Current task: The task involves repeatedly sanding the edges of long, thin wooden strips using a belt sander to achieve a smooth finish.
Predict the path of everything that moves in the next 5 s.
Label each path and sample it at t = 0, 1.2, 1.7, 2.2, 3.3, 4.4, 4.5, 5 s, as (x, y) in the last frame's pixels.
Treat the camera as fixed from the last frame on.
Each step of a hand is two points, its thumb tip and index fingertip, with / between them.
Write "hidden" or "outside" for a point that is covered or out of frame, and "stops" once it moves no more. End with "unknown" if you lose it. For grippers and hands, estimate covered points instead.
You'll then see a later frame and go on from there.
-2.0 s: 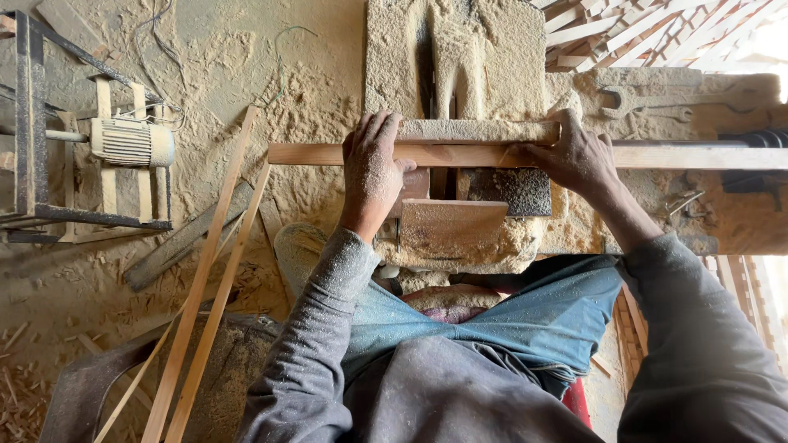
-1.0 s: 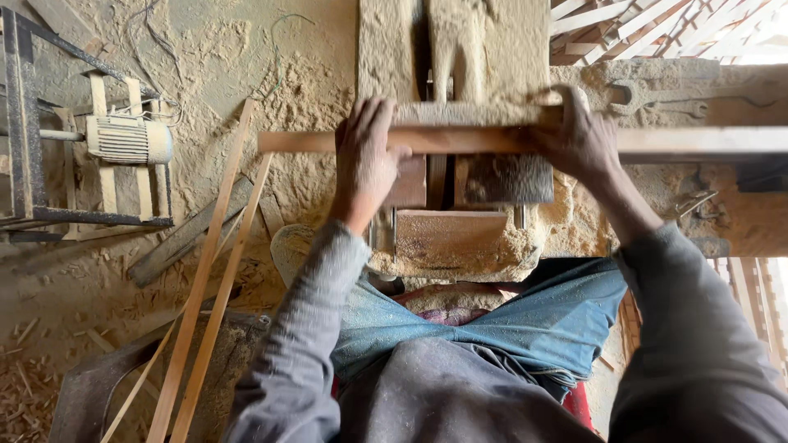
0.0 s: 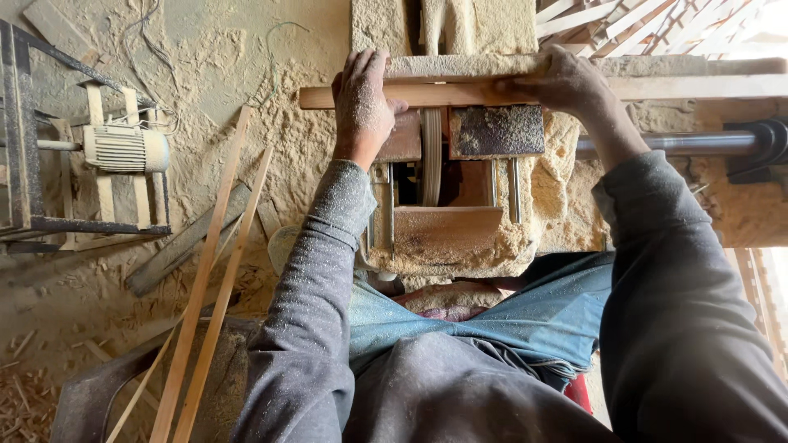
notched wooden strip: (548, 90) (547, 123) (570, 76) (577, 92) (578, 129) (585, 74) (584, 74) (588, 98)
sawdust-covered sliding table with fence: (447, 66) (446, 99) (445, 53) (447, 69) (444, 106) (446, 52) (445, 52) (445, 75)
left hand: (404, 103)/(386, 50) (404, 137)/(387, 90) (399, 94)/(384, 39) (399, 107)/(385, 54) (402, 142)/(388, 96) (408, 89)/(388, 42) (408, 90)/(387, 45) (410, 112)/(387, 69)
right hand: (497, 88)/(546, 104) (510, 114)/(531, 83) (545, 74)/(587, 28) (499, 84)/(538, 78) (505, 122)/(533, 86) (506, 68)/(544, 59) (503, 71)/(537, 51) (501, 90)/(540, 74)

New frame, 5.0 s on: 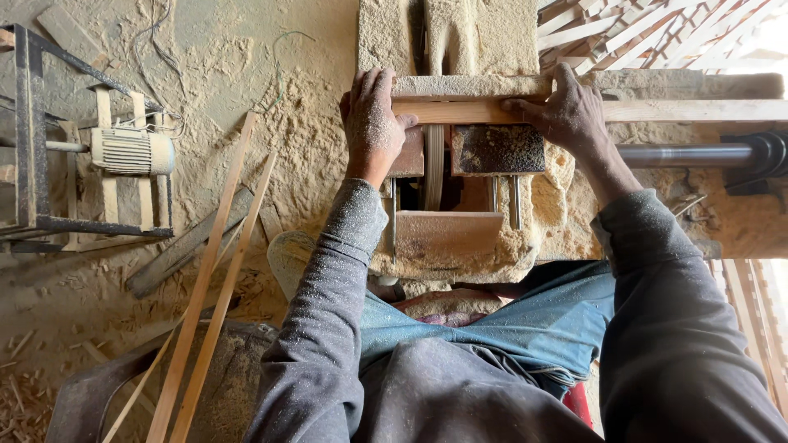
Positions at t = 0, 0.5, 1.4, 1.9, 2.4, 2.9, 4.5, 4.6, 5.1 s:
notched wooden strip: (591, 111) (593, 146) (607, 90) (605, 91) (613, 102) (622, 123) (589, 284) (590, 294) (602, 308)
sawdust-covered sliding table with fence: (451, 86) (450, 121) (452, 65) (452, 64) (453, 75) (456, 95) (449, 141) stops
left hand: (416, 122)/(395, 80) (416, 150)/(394, 109) (420, 84)/(404, 58) (463, 86)/(384, 40) (462, 99)/(384, 52) (464, 114)/(381, 64) (468, 321)/(480, 303) (471, 332)/(484, 317) (478, 359)/(482, 362)
right hand: (505, 101)/(544, 87) (519, 132)/(548, 124) (548, 82)/(591, 49) (548, 82)/(589, 51) (551, 94)/(588, 63) (555, 114)/(600, 65) (656, 293)/(658, 286) (680, 275)/(670, 271) (712, 270)/(681, 255)

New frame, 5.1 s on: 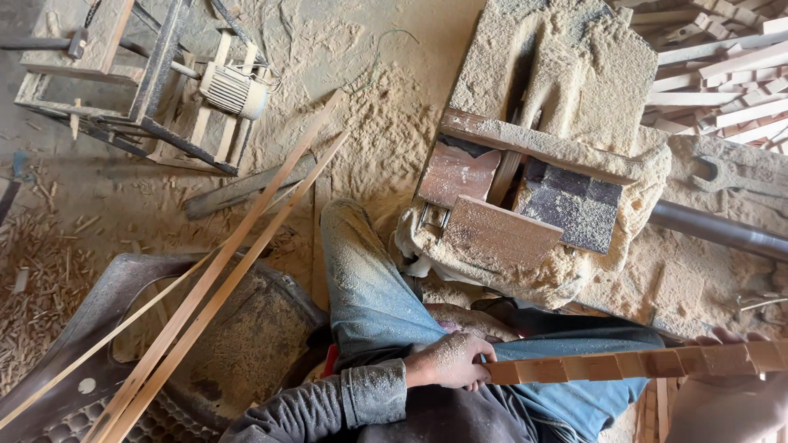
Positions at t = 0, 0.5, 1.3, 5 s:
notched wooden strip: (640, 364) (710, 332) hidden hidden
long plain wooden strip: (222, 262) (222, 262) (222, 262) (389, 179)
left hand: (489, 373)/(491, 378) (484, 374)/(487, 382) (578, 405)/(603, 371) (300, 221)/(309, 202)
right hand: (785, 361)/(751, 337) (777, 341)/(735, 312) outside outside

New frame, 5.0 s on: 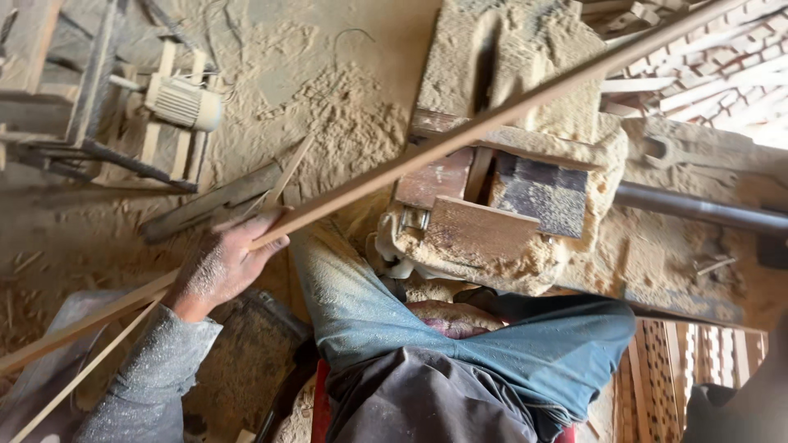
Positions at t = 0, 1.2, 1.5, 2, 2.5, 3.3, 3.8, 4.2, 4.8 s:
sawdust-covered sliding table with fence: (505, 138) (505, 138) (505, 138) (518, 72) stops
long plain wooden strip: (369, 182) (469, 167) (476, 158) (489, 101) (490, 112) (480, 134) (487, 145) (495, 118) (491, 120)
left hand: (284, 235)/(291, 215) (355, 163)/(374, 137) (362, 151)/(386, 127) (368, 93)/(397, 74) (397, 103)/(399, 82) (375, 124)/(392, 102) (369, 123)/(381, 107) (388, 89)/(382, 98) (383, 100)/(391, 92)
right hand: (765, 227)/(765, 224) (644, 216)/(654, 194) (631, 207)/(635, 182) (633, 142)/(633, 116) (627, 149)/(623, 124) (622, 168)/(607, 148) (643, 169)/(647, 159) (632, 140)/(643, 133) (629, 148)/(633, 132)

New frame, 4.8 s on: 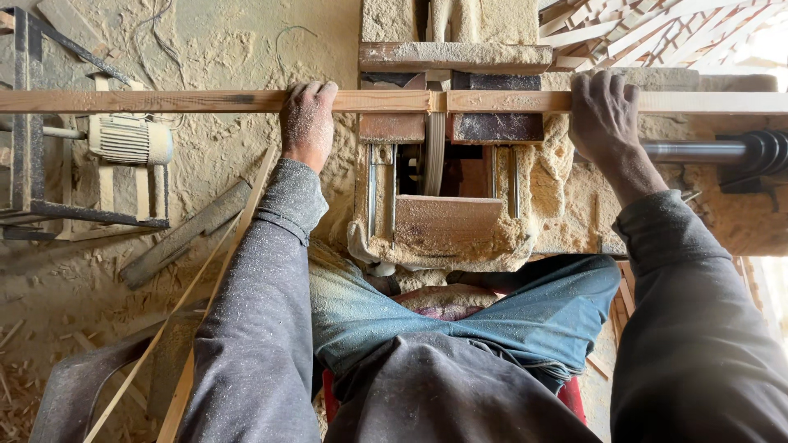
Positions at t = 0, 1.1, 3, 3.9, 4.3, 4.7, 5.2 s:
long plain wooden strip: (437, 101) hidden (708, 182) (282, 163) (228, 100) (233, 86) (245, 74)
shorter plain wooden strip piece: hidden (153, 223) (416, 345) (398, 332) stops
left hand: (324, 101)/(331, 92) (282, 159)/(282, 164) (568, 355)/(541, 350) (308, 165)/(293, 161) (261, 101)/(229, 87) (266, 88)/(235, 73) (272, 77)/(277, 94)

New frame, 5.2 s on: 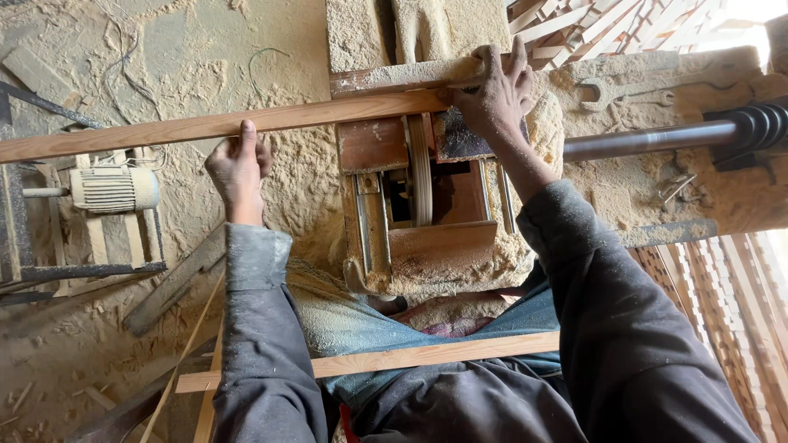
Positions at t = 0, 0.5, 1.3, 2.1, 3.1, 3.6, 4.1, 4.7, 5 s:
sawdust-covered sliding table with fence: (422, 75) (425, 83) (433, 140) (426, 67) (428, 90) (432, 117) (428, 97) (426, 69) (426, 69)
long plain wooden strip: (222, 126) (218, 135) (235, 191) (227, 119) (241, 139) (248, 167) (261, 143) (267, 117) (267, 113)
left hand: (250, 122)/(257, 138) (374, 124)/(363, 72) (385, 184)/(374, 133) (287, 125)/(284, 98) (378, 133)/(358, 80) (380, 160)/(362, 108) (341, 142)/(312, 97) (330, 117)/(315, 96) (344, 117)/(315, 67)
right hand: (440, 95)/(472, 60) (448, 105)/(477, 69) (450, 141)/(492, 123) (457, 89)/(482, 47) (475, 100)/(504, 72) (483, 120)/(509, 101) (495, 110)/(507, 82) (509, 78)/(528, 60) (512, 72)/(529, 72)

